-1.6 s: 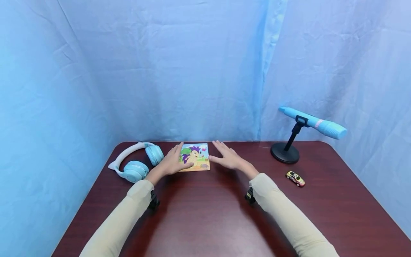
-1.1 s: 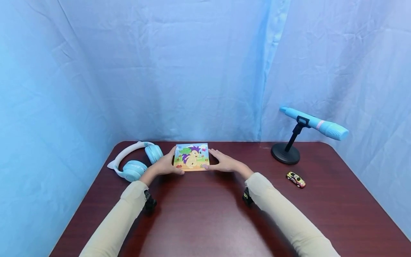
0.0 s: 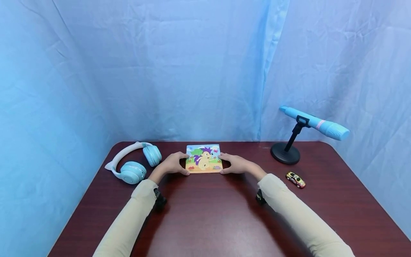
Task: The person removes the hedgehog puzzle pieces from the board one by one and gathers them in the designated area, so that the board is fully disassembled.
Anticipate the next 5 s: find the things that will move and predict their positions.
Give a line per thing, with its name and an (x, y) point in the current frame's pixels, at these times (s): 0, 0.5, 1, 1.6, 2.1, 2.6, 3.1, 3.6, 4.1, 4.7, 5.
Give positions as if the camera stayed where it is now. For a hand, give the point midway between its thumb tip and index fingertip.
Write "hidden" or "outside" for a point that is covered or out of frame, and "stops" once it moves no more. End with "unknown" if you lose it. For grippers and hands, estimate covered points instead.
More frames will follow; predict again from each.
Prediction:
hedgehog puzzle board: (204, 159) (220, 161) (235, 165) (245, 169) stops
blue and green corner puzzle piece: (193, 149) (209, 151) (222, 154) (231, 158) stops
purple and green puzzle piece: (204, 149) (219, 151) (234, 155) (243, 158) stops
pale blue puzzle piece with pink butterfly: (215, 149) (230, 151) (245, 155) (254, 158) stops
left hand: (193, 163) (209, 165) (223, 170) (233, 175) (234, 175) (234, 172) (234, 161) stops
right hand: (222, 162) (238, 165) (253, 170) (264, 174) unknown

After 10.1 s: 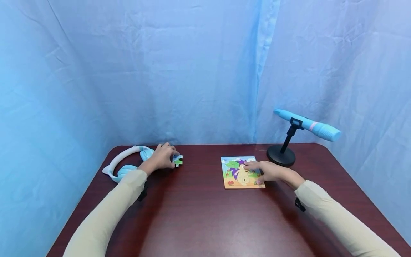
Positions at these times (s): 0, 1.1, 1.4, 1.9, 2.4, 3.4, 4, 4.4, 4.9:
left hand: (182, 159) (182, 161) (187, 158) (222, 158) (239, 162) stops

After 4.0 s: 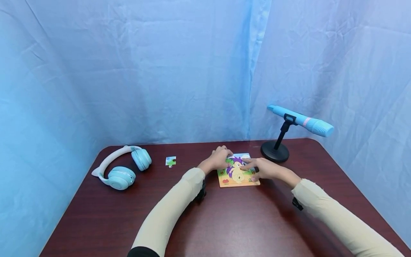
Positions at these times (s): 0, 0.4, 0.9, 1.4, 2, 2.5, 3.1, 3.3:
purple and green puzzle piece: (234, 158) (234, 159) (234, 159) (234, 159) (234, 159) (233, 159) (226, 158) (220, 157)
left hand: (236, 159) (235, 159) (236, 159) (236, 159) (235, 159) (235, 159) (229, 155) (222, 155)

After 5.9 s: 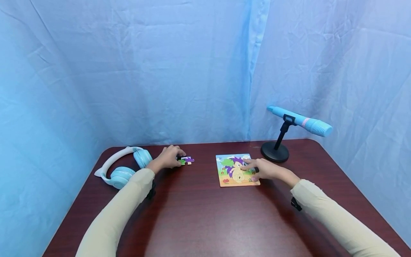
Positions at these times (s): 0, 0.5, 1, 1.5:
left hand: (187, 159) (187, 159) (188, 156) (207, 153)

